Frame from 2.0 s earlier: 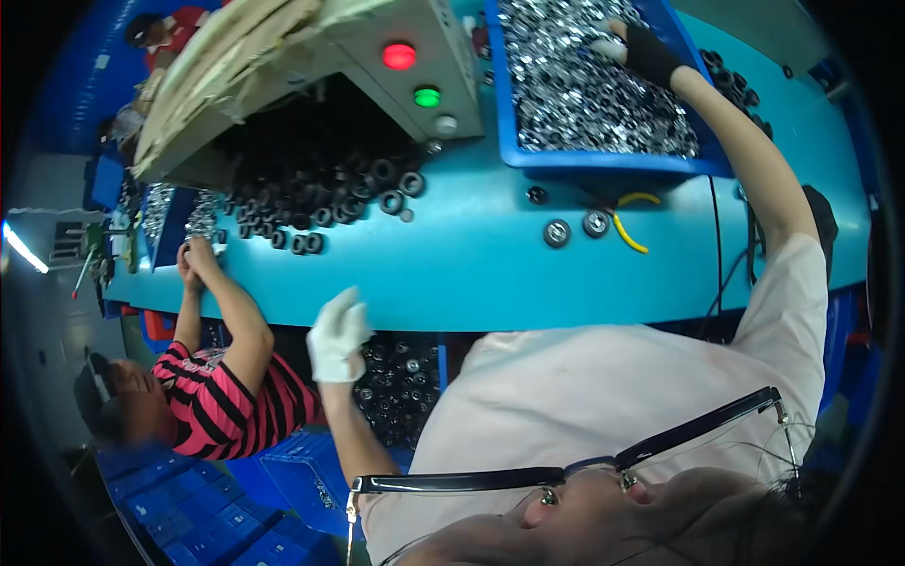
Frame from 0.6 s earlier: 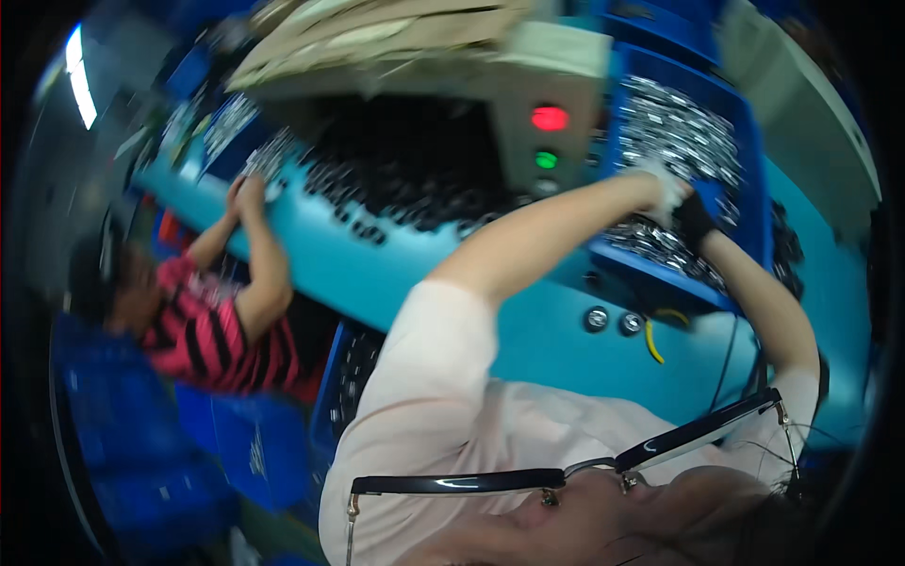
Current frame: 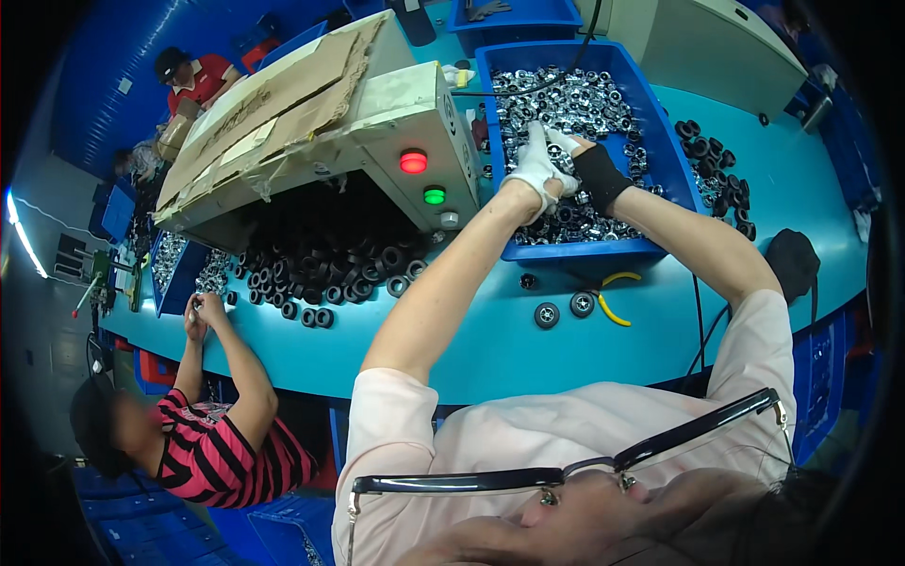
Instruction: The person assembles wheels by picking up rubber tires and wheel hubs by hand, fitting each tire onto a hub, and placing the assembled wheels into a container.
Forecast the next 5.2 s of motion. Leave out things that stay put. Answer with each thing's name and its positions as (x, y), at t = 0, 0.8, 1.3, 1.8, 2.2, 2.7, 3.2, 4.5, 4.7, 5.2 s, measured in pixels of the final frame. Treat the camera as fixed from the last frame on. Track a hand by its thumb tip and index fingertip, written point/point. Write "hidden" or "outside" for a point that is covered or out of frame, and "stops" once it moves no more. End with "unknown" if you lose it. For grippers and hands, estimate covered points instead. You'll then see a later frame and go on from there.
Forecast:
handful of chrome wheel hubs: (559, 158) (457, 232) (451, 273) (458, 268) stops
left hand: (572, 186)/(533, 122) (490, 246)/(410, 180) (482, 294)/(427, 240) (475, 289)/(437, 239) (470, 313)/(419, 258) (444, 301)/(415, 276) (484, 332)/(437, 285) (429, 294)/(415, 271) (363, 241)/(339, 224) (398, 169)/(388, 143)
right hand: (551, 130)/(543, 139) (442, 204)/(431, 197) (462, 268)/(448, 247) (463, 255)/(456, 233) (472, 276)/(464, 237) (512, 345)/(488, 317) (512, 318)/(497, 287) (506, 312)/(484, 285) (477, 321)/(450, 298) (470, 336)/(449, 319)

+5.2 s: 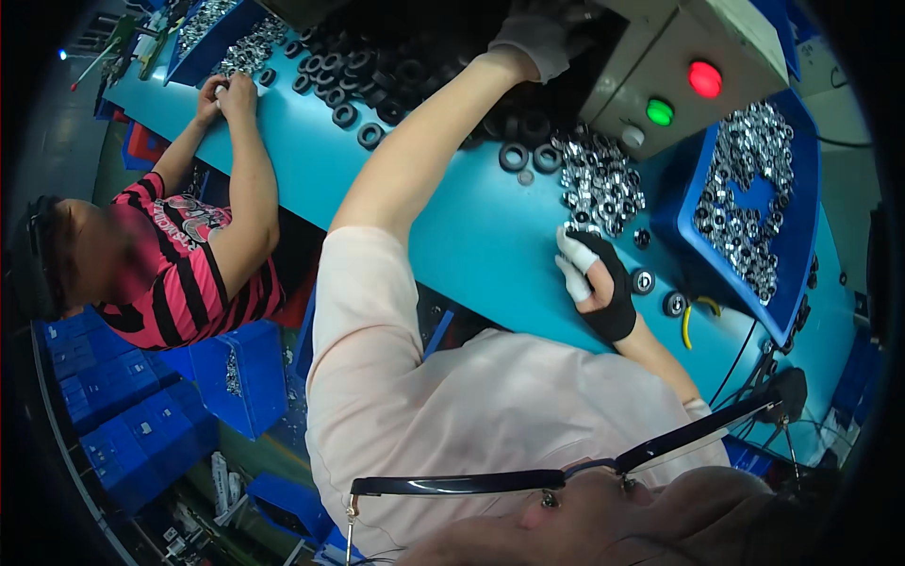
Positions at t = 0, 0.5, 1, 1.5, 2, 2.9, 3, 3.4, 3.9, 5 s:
black rubber tire: hidden hidden hidden hidden (497, 185) (507, 209) (503, 209) (505, 208) (519, 211) (503, 202)
left hand: (580, 41)/(581, 10) outside (620, 16)/outside (606, 11)/outside (490, 180)/(490, 159) (490, 204)/(496, 187) (488, 205)/(493, 188) (491, 205)/(493, 185) (500, 202)/(509, 185) (487, 198)/(515, 193)
right hand: (562, 262)/(560, 236) (563, 261)/(559, 235) (571, 255)/(565, 229) (572, 251)/(571, 224) (526, 263)/(522, 231) (539, 227)/(543, 195) (538, 227)/(540, 195) (545, 224)/(542, 192) (546, 224)/(540, 191) (547, 226)/(544, 197)

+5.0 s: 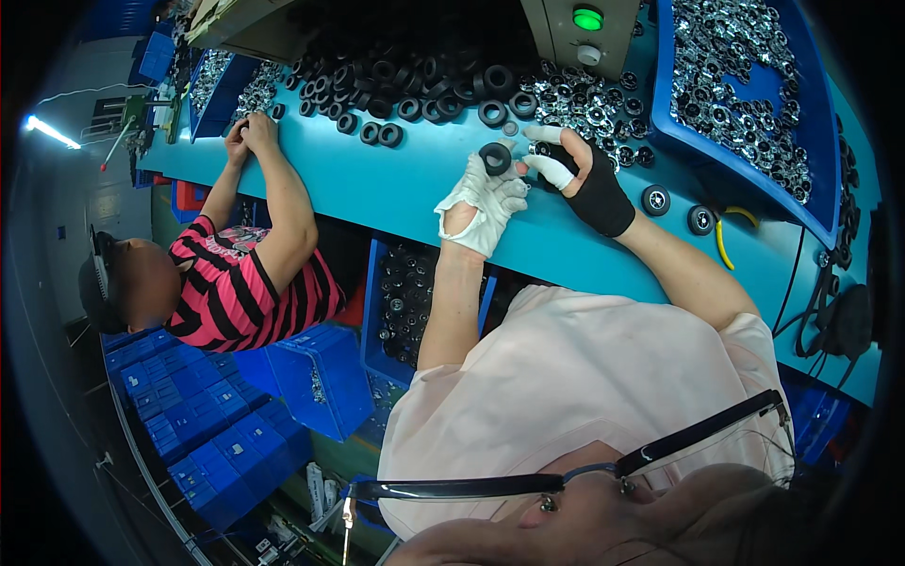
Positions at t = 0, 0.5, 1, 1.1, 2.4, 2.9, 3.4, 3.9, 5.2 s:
black rubber tire: (495, 158) (506, 159) (510, 156) (510, 156) (523, 168) (525, 180) (524, 177) (528, 177) (528, 170)
chrome wheel hub: (534, 150) (526, 157) (528, 157) (528, 159) (526, 176) hidden hidden hidden hidden
left hand: (476, 158)/(506, 148) (514, 183)/(477, 126) (512, 182)/(481, 129) (507, 177)/(479, 132) (526, 180)/(504, 135) (533, 185)/(523, 170) (519, 175)/(517, 167) (500, 168)/(509, 168) (496, 163)/(510, 154)
right hand: (537, 168)/(529, 143) (533, 175)/(527, 150) (532, 175)/(529, 149) (531, 176)/(527, 149) (529, 183)/(525, 140) (531, 197)/(538, 180) (523, 190)/(531, 172) (517, 186)/(523, 176) (515, 175)/(516, 164)

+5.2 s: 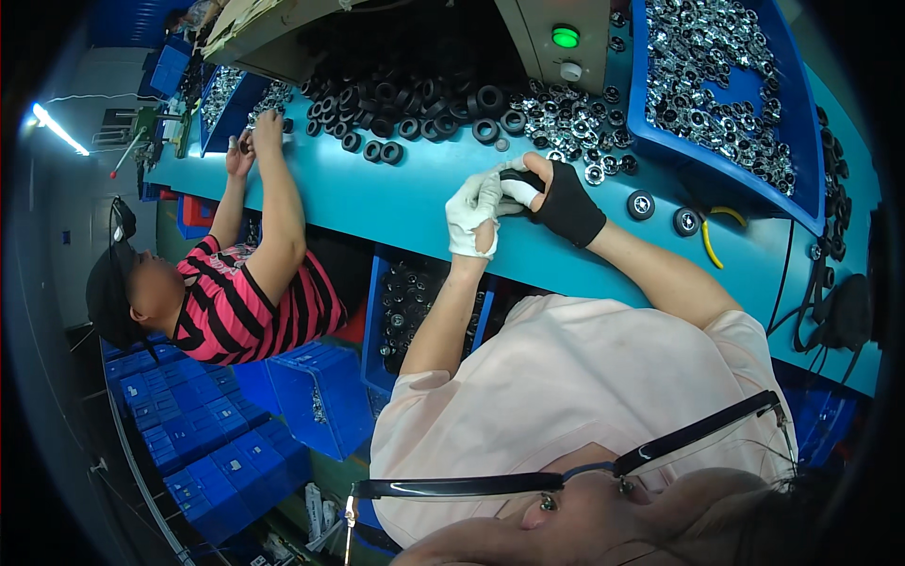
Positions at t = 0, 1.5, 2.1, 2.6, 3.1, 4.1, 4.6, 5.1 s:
black rubber tire: hidden hidden hidden (462, 121) (457, 161) (460, 180) (461, 186) (495, 167)
chrome wheel hub: hidden hidden hidden (524, 169) (532, 153) (525, 155) stops
left hand: (490, 176)/(504, 168) (500, 53)/(489, 29) outside (445, 116)/(460, 106) (438, 160)/(452, 148) (458, 185)/(492, 156) (456, 193)/(497, 164) (475, 164)/(490, 157)
right hand: (509, 187)/(510, 177) (543, 170)/(535, 160) (552, 193)/(525, 167) (519, 184)/(515, 162) (525, 164)/(523, 141) (523, 170)/(517, 144) stops

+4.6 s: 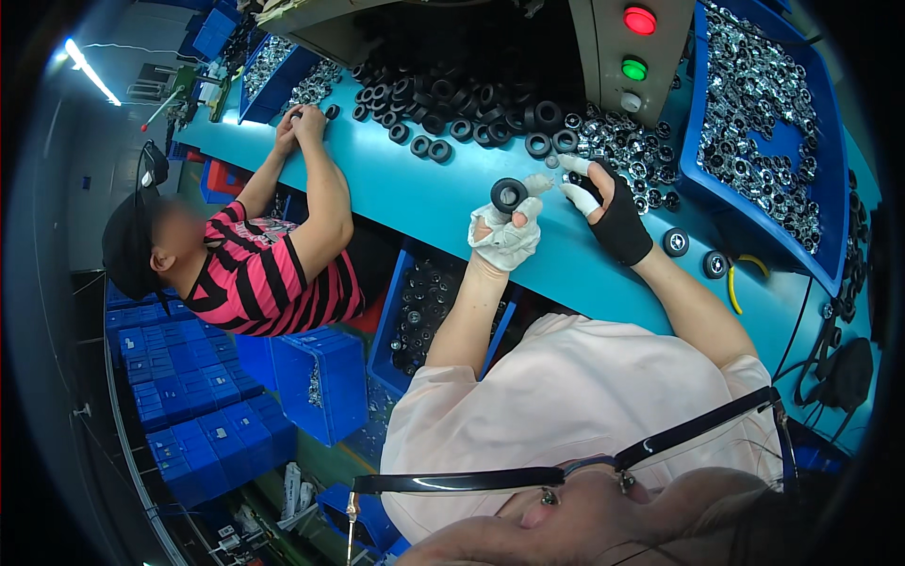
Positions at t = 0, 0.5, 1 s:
black rubber tire: (509, 195) (541, 181) (550, 185)
left hand: (502, 201)/(547, 180) (522, 175)/(536, 171) (537, 178)/(549, 173)

